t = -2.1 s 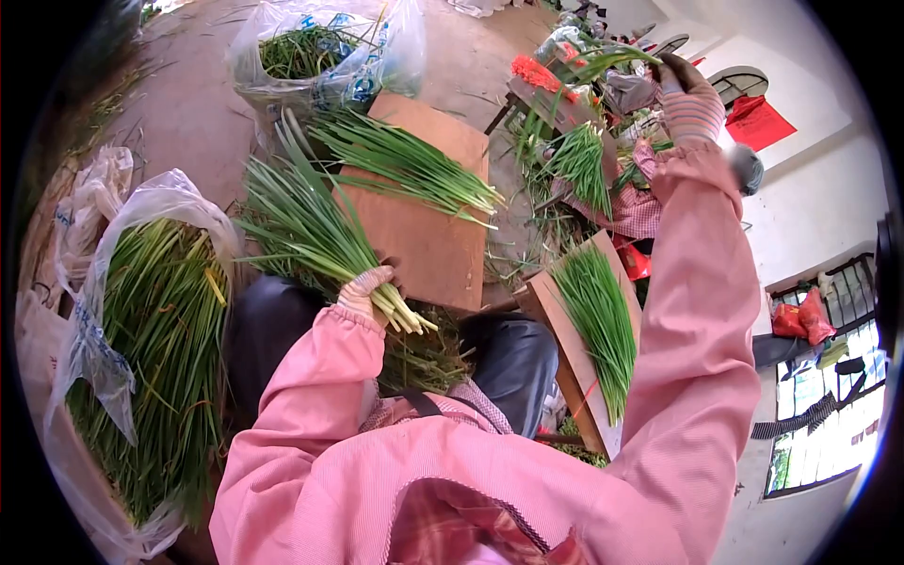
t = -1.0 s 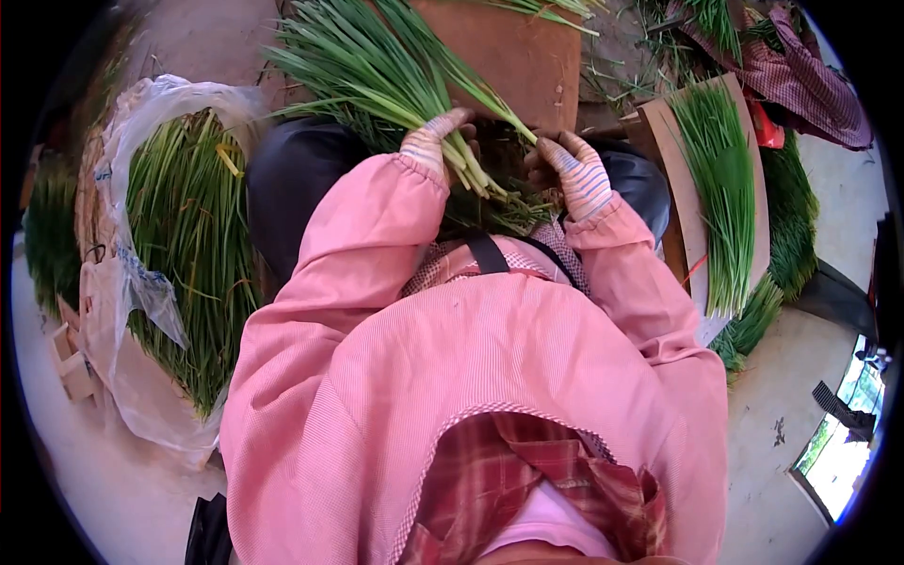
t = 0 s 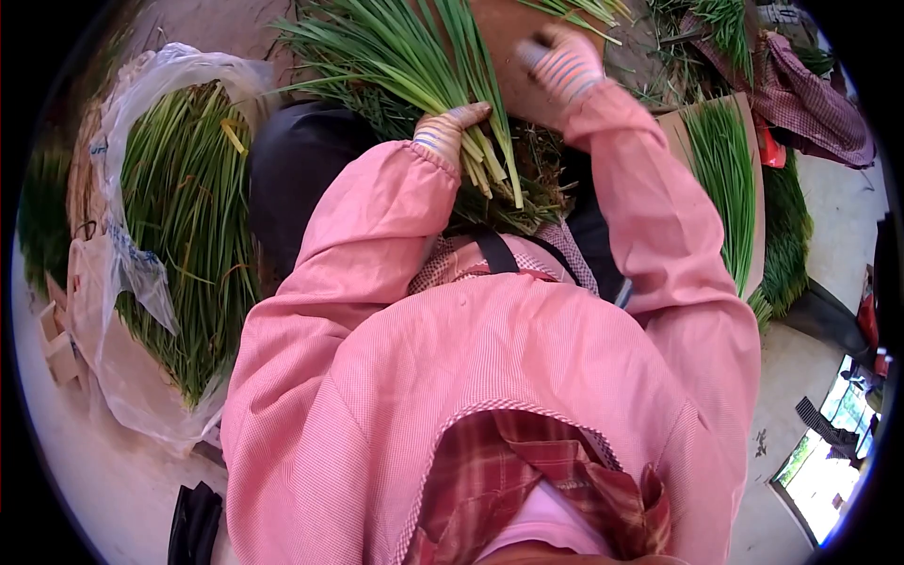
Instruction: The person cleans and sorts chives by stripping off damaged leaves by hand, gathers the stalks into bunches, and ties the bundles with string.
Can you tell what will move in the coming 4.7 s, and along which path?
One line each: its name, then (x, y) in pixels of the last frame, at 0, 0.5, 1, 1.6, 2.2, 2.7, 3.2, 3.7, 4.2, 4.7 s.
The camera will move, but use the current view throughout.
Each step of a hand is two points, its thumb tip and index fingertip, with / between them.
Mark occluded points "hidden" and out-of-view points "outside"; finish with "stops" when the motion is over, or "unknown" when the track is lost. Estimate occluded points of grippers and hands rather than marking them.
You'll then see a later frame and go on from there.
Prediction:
bunch of green chives with pale stems: (403, 73) (413, 73) (408, 74) (411, 72) (421, 89) (420, 106) (425, 103) (434, 98) (444, 141) (464, 123)
single chive stalk: (494, 106) (500, 120) (499, 109) (511, 104) (521, 95) (489, 88) (485, 98) hidden hidden hidden
left hand: (484, 105)/(483, 106) (489, 106)/(488, 107) (486, 107)/(489, 107) (489, 112)/(481, 101) (489, 151)/(475, 137) (488, 170)/(494, 169) (495, 161)/(495, 152) (482, 127)/(496, 129) (487, 213)/(498, 205) (509, 175)/(525, 178)
right hand: (514, 48)/(525, 38) (502, 138)/(509, 121) (500, 114)/(500, 115) (559, 84)/(560, 91) (524, 156)/(523, 157) (488, 137)/(492, 133) (593, 42)/(604, 33) (494, 131)/(493, 127) (489, 213)/(494, 213) (510, 222)/(518, 210)

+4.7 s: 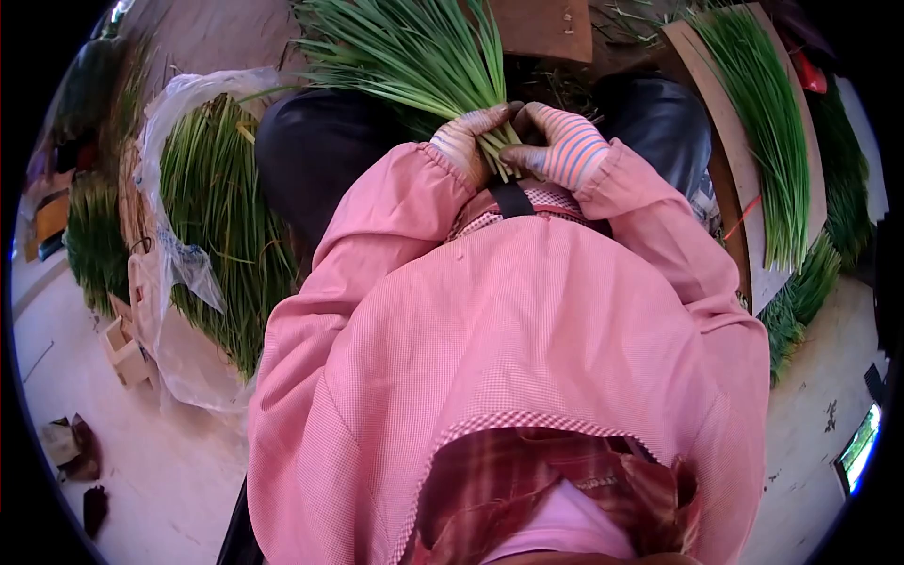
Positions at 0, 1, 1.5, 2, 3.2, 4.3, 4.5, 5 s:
bunch of green chives with pale stems: (438, 68) (445, 79) (455, 66) (453, 29) outside (800, 146) (782, 137) (777, 117)
left hand: (499, 107)/(522, 109) (503, 138)/(510, 123) (513, 146)/(516, 131) (506, 154)/(505, 123) outside unknown
right hand: (509, 153)/(517, 141) (498, 115)/(502, 112) (510, 114)/(505, 110) (441, 105)/(471, 46) outside (805, 249)/(821, 232) (794, 249)/(810, 226) (782, 224)/(814, 214)

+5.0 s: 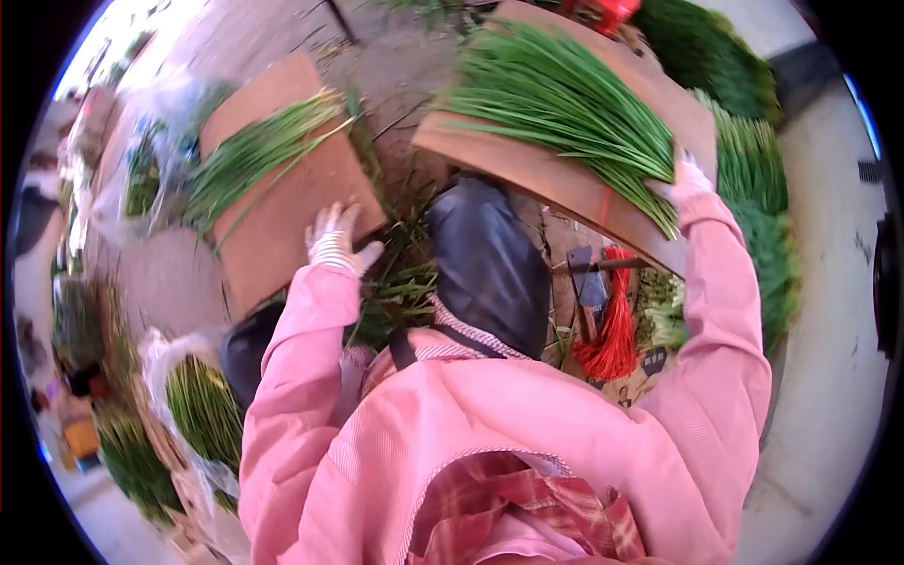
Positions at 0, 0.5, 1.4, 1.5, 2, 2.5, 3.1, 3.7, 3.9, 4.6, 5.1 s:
bunch of green chives with pale stems: (572, 99) (565, 116) stops
bunch of chives with some yellowed leaves: (261, 148) (261, 148) (207, 175) (209, 171) (276, 257) (225, 307) (200, 315) (179, 351) (177, 353) (198, 238) (179, 218)
left hand: (374, 247)/(358, 215) (351, 281)/(351, 261) (315, 268)/(316, 252) (308, 264)/(307, 249) (318, 278)/(314, 266) (262, 298)/(278, 266) (268, 311)/(275, 270) (201, 329)/(194, 297) (217, 333)/(202, 293) (252, 171)/(247, 145) (215, 213)/(208, 190)
right hand: (652, 187)/(679, 139) (374, 129)/(351, 97) (300, 156)/(297, 137) (296, 183)/(297, 162) (368, 307)/(358, 269) (360, 354)/(325, 302) (231, 254)/(242, 243) (364, 226)/(370, 241) (320, 206)/(326, 189) (157, 235)/(138, 188) (129, 126)/(133, 91)

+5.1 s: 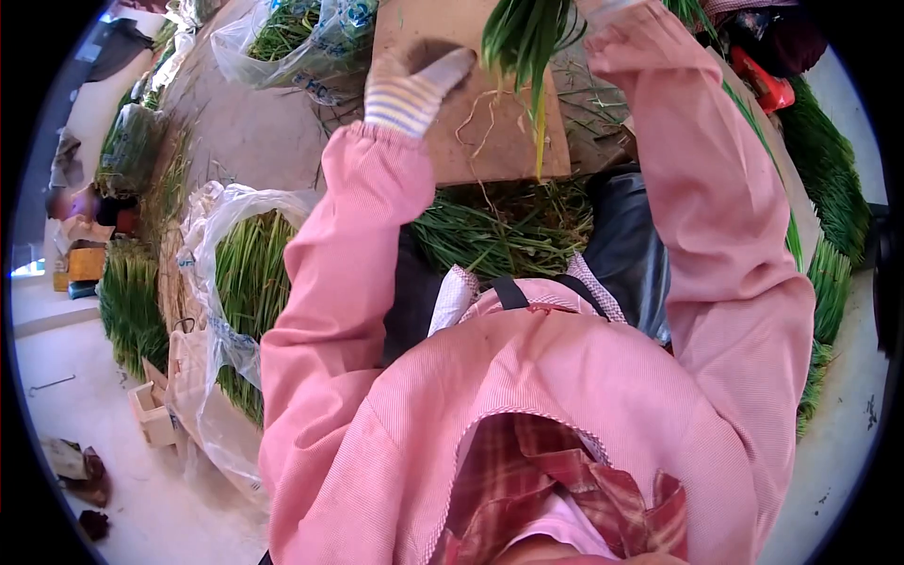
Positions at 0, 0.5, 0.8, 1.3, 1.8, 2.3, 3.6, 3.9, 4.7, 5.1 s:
bunch of chives with some yellowed leaves: (530, 35) (485, 179) (433, 161) (480, 236) (468, 232) (459, 240) (465, 240) (467, 234) (471, 235) (472, 239)
handful of damaged chive leaves: hidden hidden hidden hidden hidden hidden hidden hidden (523, 229) (564, 129)
left hand: (486, 64)/(465, 42) (492, 155)/(505, 153) (425, 239)/(445, 204) (468, 300)/(480, 268) (458, 292)/(468, 259) (449, 291)/(470, 262) (467, 308)/(456, 274) (474, 315)/(452, 278) stops
right hand: outside (504, 265)/(486, 232) (546, 194)/(484, 188) (552, 105)/(539, 115) (531, 105)/(535, 118) (486, 172)/(482, 169) (480, 201)/(470, 189) (480, 184)/(467, 168) (471, 186)/(472, 182) (532, 36)/(532, 30)

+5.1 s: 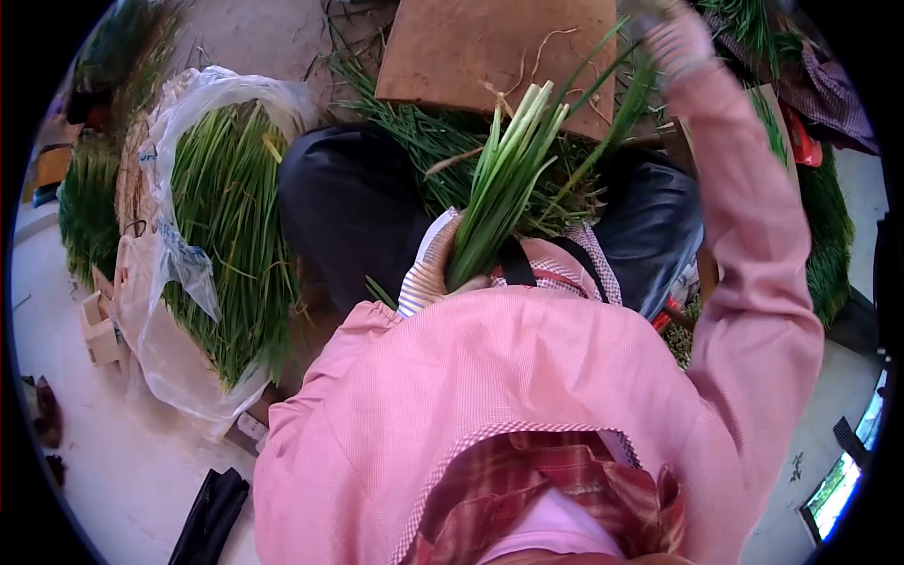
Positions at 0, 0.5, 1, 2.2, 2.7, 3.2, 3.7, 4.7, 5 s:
bunch of chives with some yellowed leaves: (501, 184) (504, 196) (510, 197) (494, 207) (504, 201) (493, 204) (483, 207) (484, 208) (472, 224)
handful of damaged chive leaves: (629, 99) (585, 119) (627, 72) (540, 196) (588, 175) (552, 165) (624, 88) (569, 88) (647, 73)
left hand: (491, 276)/(467, 219) (462, 254)/(460, 222) (454, 275)/(454, 238) (460, 281)/(453, 224) (463, 281)/(480, 240) (452, 278)/(451, 243) (434, 277)/(460, 254) (434, 286)/(453, 247) (434, 295)/(445, 250)
right hand: outside (519, 124)/(513, 115) (629, 3)/(627, 2) (524, 212)/(513, 194) (580, 163)/(547, 161) (522, 164)/(507, 164) (680, 59)/(658, 59) (545, 84)/(526, 72) (680, 34)/(680, 27)

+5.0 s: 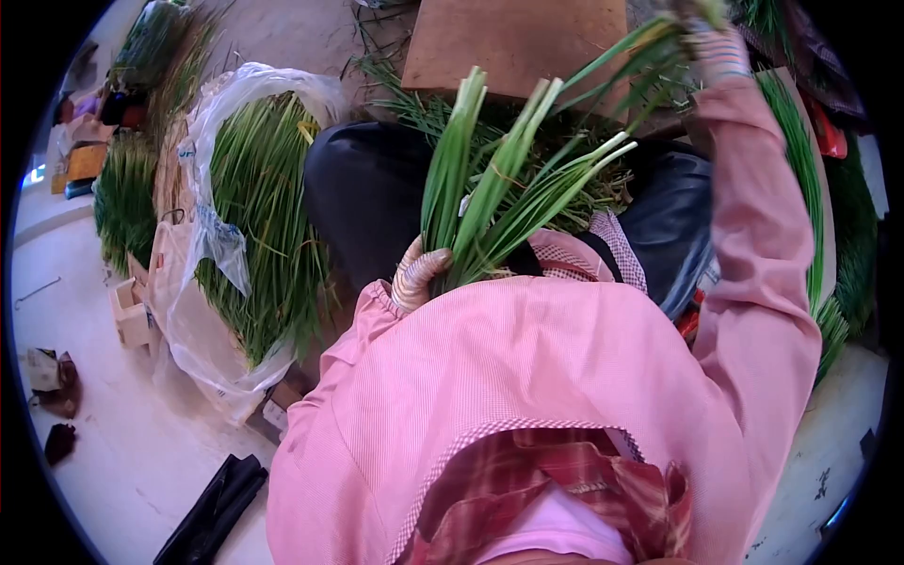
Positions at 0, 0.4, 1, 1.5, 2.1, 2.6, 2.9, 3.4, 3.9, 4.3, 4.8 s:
bunch of chives with some yellowed leaves: (487, 191) (437, 183) (451, 166) (499, 198) (368, 174) (443, 182) (465, 183) (488, 185) (480, 184) (453, 185) (455, 176)
handful of damaged chive leaves: (653, 49) (749, 72) (495, 254) (767, 160) (577, 106) hidden hidden hidden hidden hidden hidden
left hand: (450, 257)/(463, 218) (440, 248)/(429, 208) (454, 243)/(434, 213) (470, 268)/(451, 211) (371, 278)/(387, 239) (427, 283)/(425, 220) (447, 286)/(433, 227) (468, 281)/(454, 228) (457, 280)/(444, 231) (448, 273)/(427, 236) (459, 273)/(438, 231)
right hand: (676, 8)/(676, 2) (747, 43)/(742, 40) (496, 248)/(476, 240) (814, 169)/(812, 135) (535, 175)/(534, 140) (585, 124)/(540, 103) (568, 105)/(556, 104) (549, 98)/(540, 71) (524, 74)/(521, 62) (679, 22)/(676, 26) (500, 174)/(493, 157)

